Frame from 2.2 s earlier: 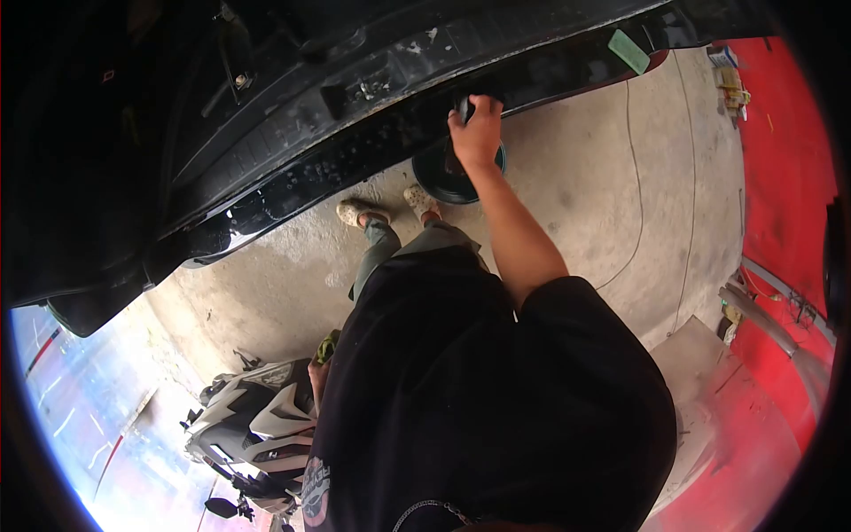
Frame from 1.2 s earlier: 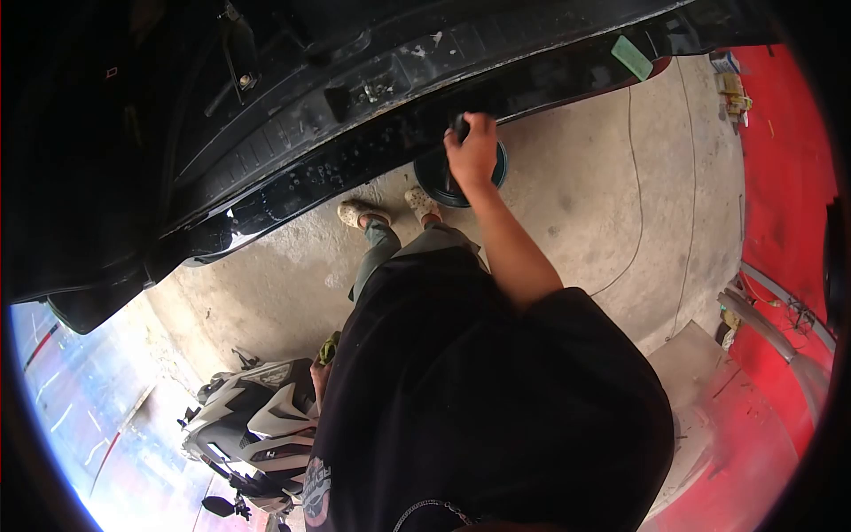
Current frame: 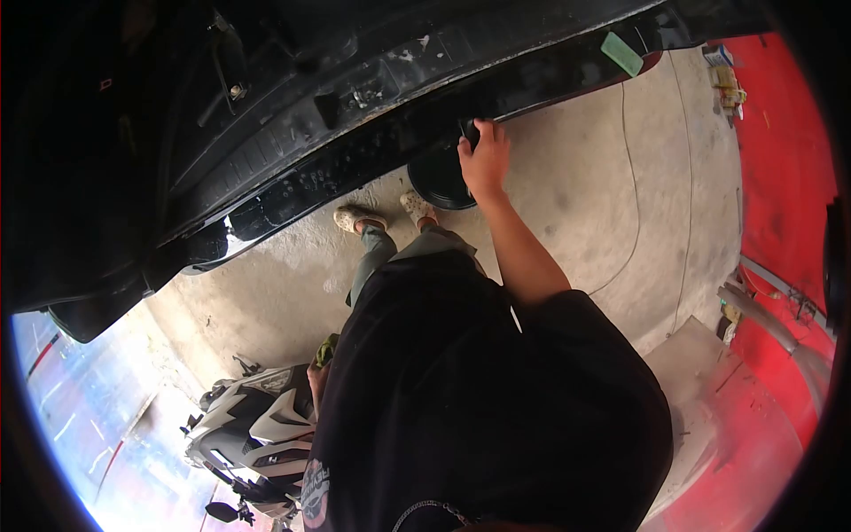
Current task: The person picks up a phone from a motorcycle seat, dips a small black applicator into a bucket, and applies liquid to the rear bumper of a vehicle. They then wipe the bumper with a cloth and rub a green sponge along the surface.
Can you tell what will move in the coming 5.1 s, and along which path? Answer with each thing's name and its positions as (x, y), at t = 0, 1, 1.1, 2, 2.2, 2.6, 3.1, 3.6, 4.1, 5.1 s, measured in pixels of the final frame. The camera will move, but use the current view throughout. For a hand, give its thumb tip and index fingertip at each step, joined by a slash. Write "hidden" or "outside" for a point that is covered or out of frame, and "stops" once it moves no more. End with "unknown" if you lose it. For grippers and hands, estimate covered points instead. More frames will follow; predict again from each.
black and gray applicator block: (471, 134) (416, 225) (396, 298) (440, 385) (445, 390) (447, 399) (474, 407) (478, 399) (478, 406) (493, 395)
olive green cloth: hidden (361, 333) (384, 338) (445, 407) (451, 406) (456, 416) (484, 416) (488, 409) (490, 414) (502, 414)
light green rectangular sponge: (621, 53) (621, 53) (621, 53) (615, 50) (588, 68) (477, 117) (455, 184) (490, 120) (395, 161) (518, 164)
right hand: (464, 138)/(478, 120) (414, 239)/(410, 211) (392, 307)/(379, 275) (621, 64)/(630, 45) (589, 81)/(595, 66) (497, 114)/(474, 104) (472, 173)/(454, 172) (505, 132)/(499, 119) (424, 167)/(409, 154) (522, 177)/(511, 153)

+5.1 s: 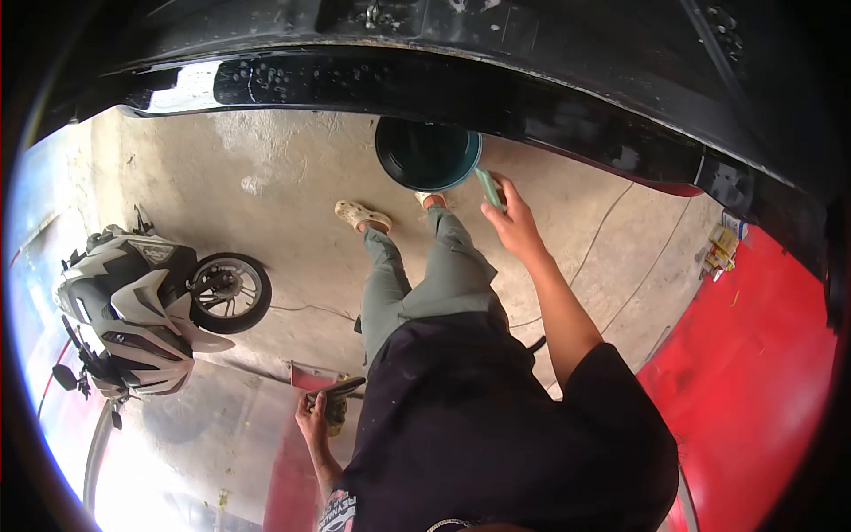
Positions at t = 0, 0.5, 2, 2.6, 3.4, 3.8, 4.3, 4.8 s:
black and gray applicator block: (335, 391) (341, 383) (332, 372) (281, 337) (233, 251) (219, 190) (231, 180) (375, 178)
olive green cloth: (335, 414) (338, 408) (339, 400) (284, 377) (145, 260) (133, 223) (178, 176) (252, 150)
light green rectangular sponge: (491, 190) (483, 239) (564, 55) (560, 47) stops
left hand: (321, 393)/(319, 394) (331, 388)/(323, 389) (324, 384)/(313, 382) (275, 363)/(256, 343) (116, 259)/(134, 229) (101, 220)/(125, 184) (157, 166)/(188, 114) (265, 163)/(261, 121)
right hand: (485, 206)/(492, 175) (486, 254)/(490, 239) (580, 81)/(581, 60) (339, 266)/(329, 225) (229, 215)/(220, 212) (212, 147)/(203, 162) (216, 136)/(223, 137) (373, 147)/(377, 146)

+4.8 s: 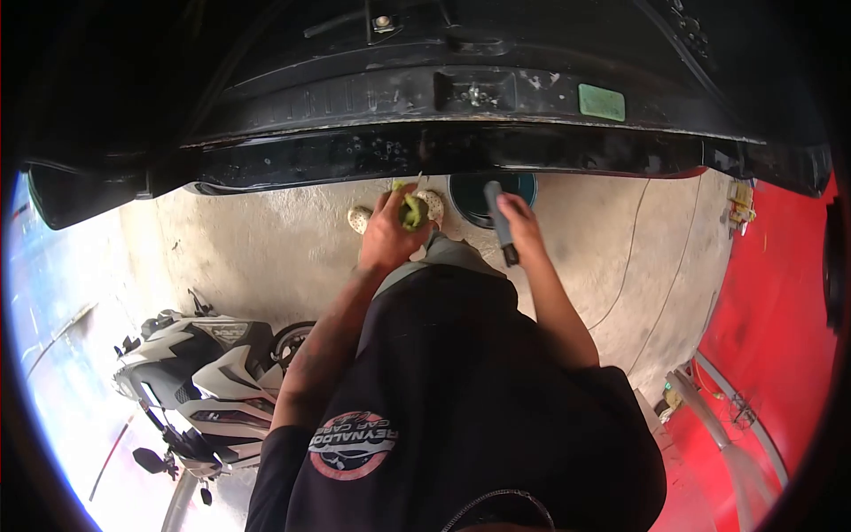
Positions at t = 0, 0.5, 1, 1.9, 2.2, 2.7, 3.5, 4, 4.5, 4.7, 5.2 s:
black and gray applicator block: (501, 222) (546, 258) (490, 204) (400, 161) (387, 144) (400, 155) (391, 170) (373, 153) (361, 146) (363, 160) (359, 144)
olive green cloth: (412, 211) (345, 161) (403, 183) (310, 353) (291, 343) (309, 361) (291, 347) stops
left hand: (428, 222)/(416, 188) (366, 152)/(365, 143) (420, 187)/(421, 173) (321, 350)/(308, 346) (298, 338)/(286, 334) (317, 357)/(306, 351) (301, 343)/(289, 337) stops
right hand: (498, 199)/(494, 198) (554, 237)/(543, 231) (485, 200)/(491, 179) (402, 169)/(389, 154) (395, 160)/(383, 144) (403, 165)/(390, 146) (392, 174)/(380, 158) (375, 163)/(365, 147) (360, 162)/(352, 145) (362, 167)/(352, 152) (362, 159)/(352, 143)

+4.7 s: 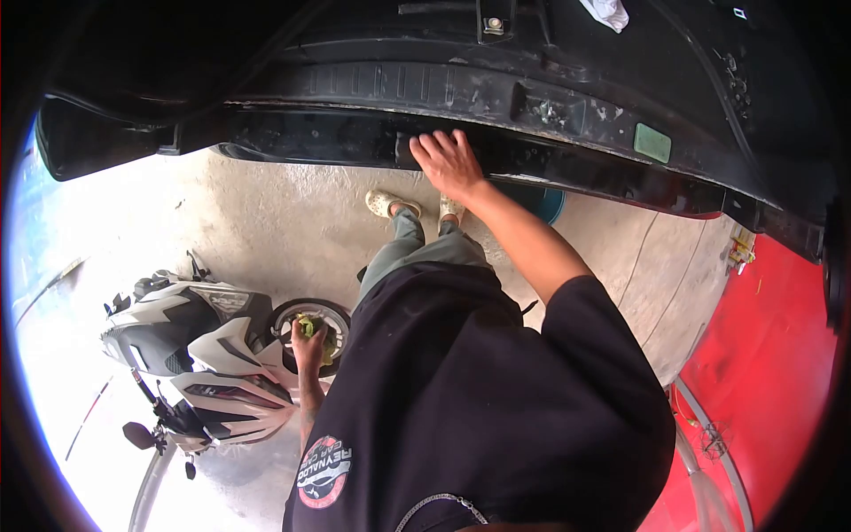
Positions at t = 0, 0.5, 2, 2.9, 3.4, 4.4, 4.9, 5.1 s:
black and gray applicator block: (425, 152) (425, 136) (425, 142) (440, 160) (459, 172) (468, 144) (466, 157) (463, 146)
right hand: (423, 159)/(416, 141) (426, 151)/(419, 132) (428, 157)/(416, 138) (442, 171)/(429, 151) (459, 177)/(449, 158) (465, 158)/(459, 138) (464, 166)/(455, 148) (458, 158)/(453, 139)

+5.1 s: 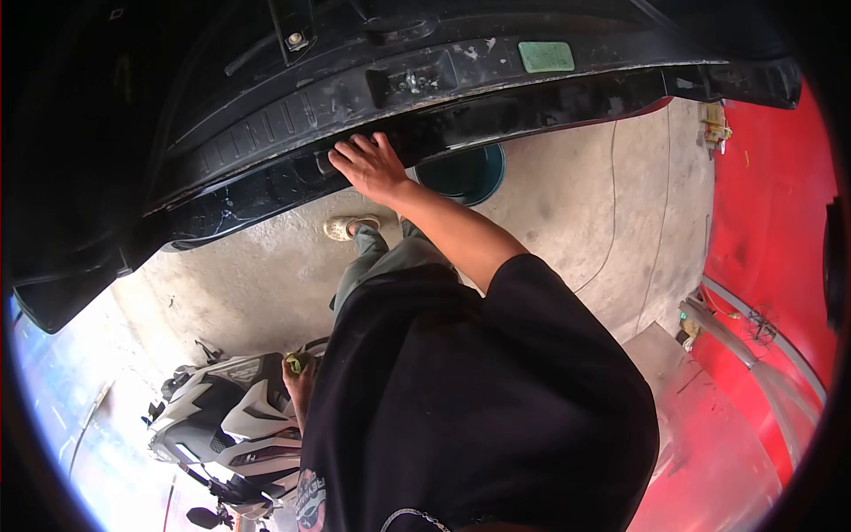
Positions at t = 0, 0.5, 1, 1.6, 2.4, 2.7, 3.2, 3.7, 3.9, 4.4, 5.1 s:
black and gray applicator block: (348, 156) (354, 168) (337, 157) (320, 158) (327, 180) (312, 174) (324, 187) (311, 169) (321, 178) (317, 173) (323, 187)
olive green cloth: (296, 363) (293, 364) (305, 367) (307, 365) (322, 365) stops
left hand: (306, 359)/(298, 356) (307, 358)/(296, 353) (315, 361)/(302, 357) (315, 360)/(302, 357) (323, 359)/(312, 358) (325, 359)/(314, 357) stops
right hand: (349, 168)/(335, 154) (353, 176)/(339, 162) (349, 166)/(326, 154) (330, 168)/(309, 160) (332, 176)/(309, 170) (322, 175)/(300, 169) (327, 186)/(306, 177) (320, 175)/(298, 166) (326, 179)/(306, 170) (325, 178)/(303, 170) (328, 186)/(305, 179)

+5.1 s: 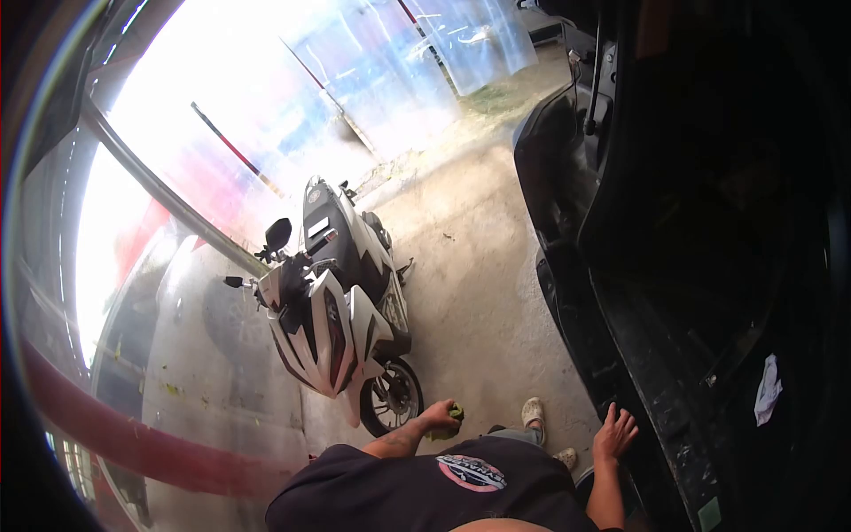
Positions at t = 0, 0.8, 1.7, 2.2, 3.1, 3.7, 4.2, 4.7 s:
black and gray applicator block: (612, 418) (611, 418) (621, 406) (621, 421) (622, 428) (643, 444) (630, 452) (632, 442)
right hand: (612, 421)/(617, 404) (615, 418)/(620, 402) (620, 413)/(625, 396) (617, 421)/(619, 405) (619, 433)/(624, 411) (636, 450)/(643, 431) (626, 459)/(632, 438) (623, 451)/(630, 432)

